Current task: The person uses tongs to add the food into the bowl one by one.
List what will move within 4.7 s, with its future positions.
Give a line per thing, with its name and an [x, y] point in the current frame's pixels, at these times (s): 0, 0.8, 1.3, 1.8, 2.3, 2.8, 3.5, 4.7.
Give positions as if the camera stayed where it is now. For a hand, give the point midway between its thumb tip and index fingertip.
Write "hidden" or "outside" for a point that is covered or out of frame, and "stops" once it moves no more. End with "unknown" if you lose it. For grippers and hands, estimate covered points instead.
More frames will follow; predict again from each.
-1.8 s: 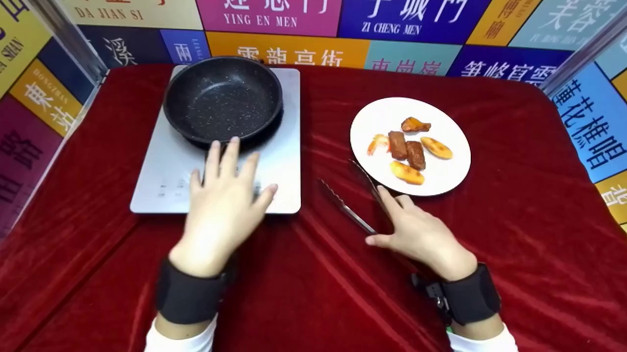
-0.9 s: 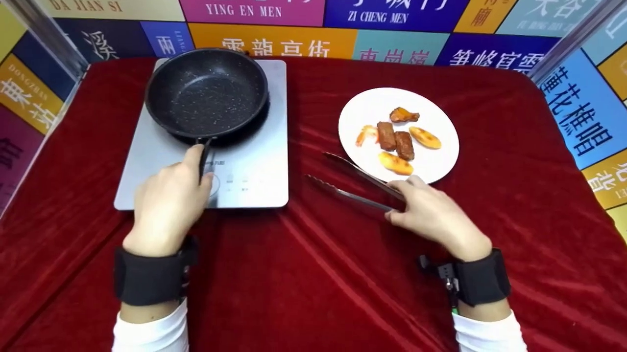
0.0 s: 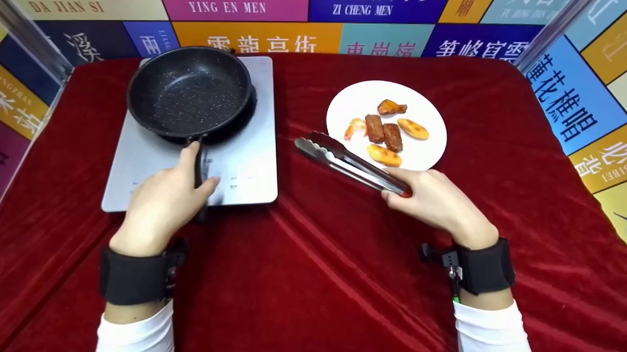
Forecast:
metal tongs with red handle: [364, 173] [394, 159] [419, 150] [436, 146] [440, 149] [439, 150] [435, 160] [431, 164]
right hand: [386, 180] [413, 170] [435, 161] [446, 158] [449, 160] [449, 163] [444, 173] [439, 178]

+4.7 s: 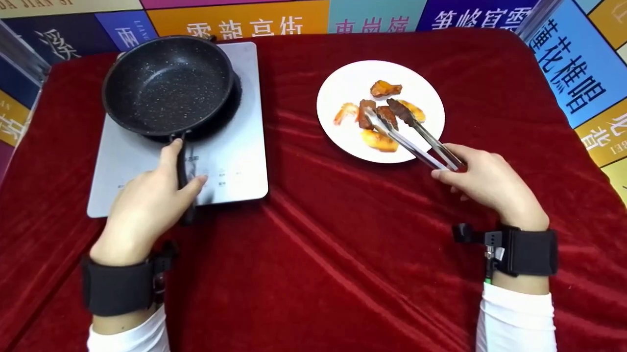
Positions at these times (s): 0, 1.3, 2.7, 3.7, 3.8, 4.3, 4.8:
metal tongs with red handle: [428, 148] [431, 150] [430, 142] [426, 128] [423, 128] [387, 126] [362, 122]
brown pork rib piece: [387, 118] [387, 118] [387, 110] [377, 88] [374, 87] [333, 79] [296, 63]
right hand: [437, 162] [439, 167] [440, 159] [437, 146] [434, 143] [403, 137] [383, 136]

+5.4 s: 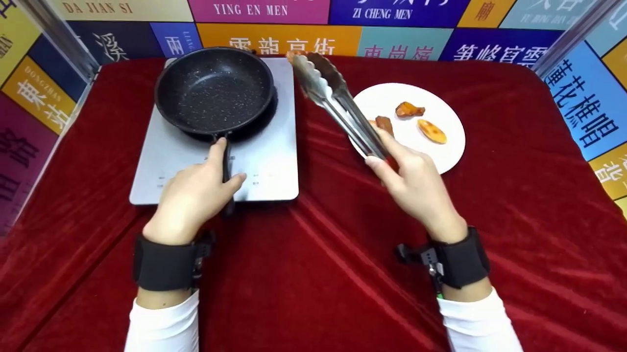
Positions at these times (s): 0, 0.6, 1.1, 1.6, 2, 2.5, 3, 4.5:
metal tongs with red handle: [355, 125] [325, 121] [316, 135] [317, 140] [317, 142] [317, 143] hidden [319, 143]
brown pork rib piece: [298, 68] [265, 64] [260, 84] [263, 93] [265, 97] [266, 98] hidden [268, 99]
right hand: [377, 141] [347, 136] [337, 145] [336, 150] stops

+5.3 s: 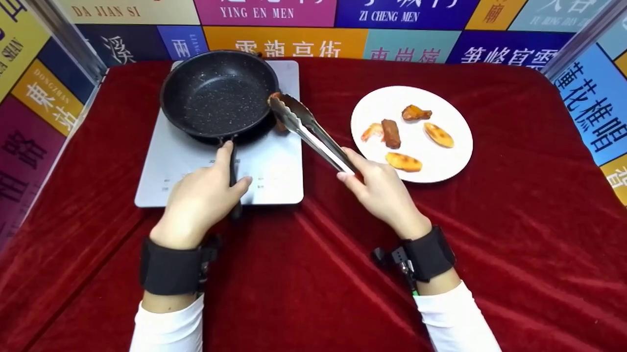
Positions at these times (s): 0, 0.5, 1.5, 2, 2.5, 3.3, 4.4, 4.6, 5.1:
metal tongs with red handle: [327, 148] [327, 147] [326, 141] [327, 129] [322, 114] [280, 108] [281, 112] [294, 113] [347, 119]
brown pork rib piece: [277, 108] [278, 110] [279, 106] [281, 99] [283, 93] [269, 92] [223, 113] stops
left hand: [247, 154] [245, 155] [239, 157] [240, 156] [239, 156] stops
right hand: [345, 158] [345, 157] [342, 148] [344, 137] [342, 117] [297, 108] [301, 114] [313, 115] [369, 129]

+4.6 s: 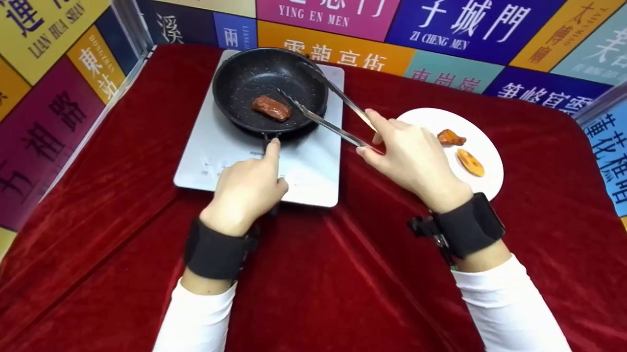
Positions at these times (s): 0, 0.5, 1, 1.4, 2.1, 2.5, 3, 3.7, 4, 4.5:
metal tongs with red handle: [351, 121] [401, 135] [453, 175] [474, 200] [496, 218] [494, 216] [489, 220] [486, 222] [481, 223] [466, 225]
right hand: [369, 127] [421, 149] [470, 183] [489, 208] [517, 227] [513, 224] [505, 229] [495, 229] [490, 231] [474, 230]

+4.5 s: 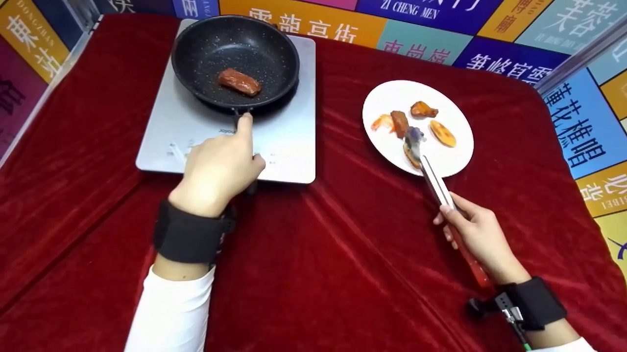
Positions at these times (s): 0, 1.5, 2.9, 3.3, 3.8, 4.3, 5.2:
metal tongs with red handle: [440, 193] [376, 126] [330, 100] [324, 103] [315, 112] [311, 114] [305, 113]
yellow grilled chicken wing: [411, 154] [348, 75] [297, 44] [291, 50] [280, 65] [276, 71] [261, 69]
right hand: [447, 197] [381, 133] [334, 102] [329, 103] [320, 111] [316, 113] [316, 116]

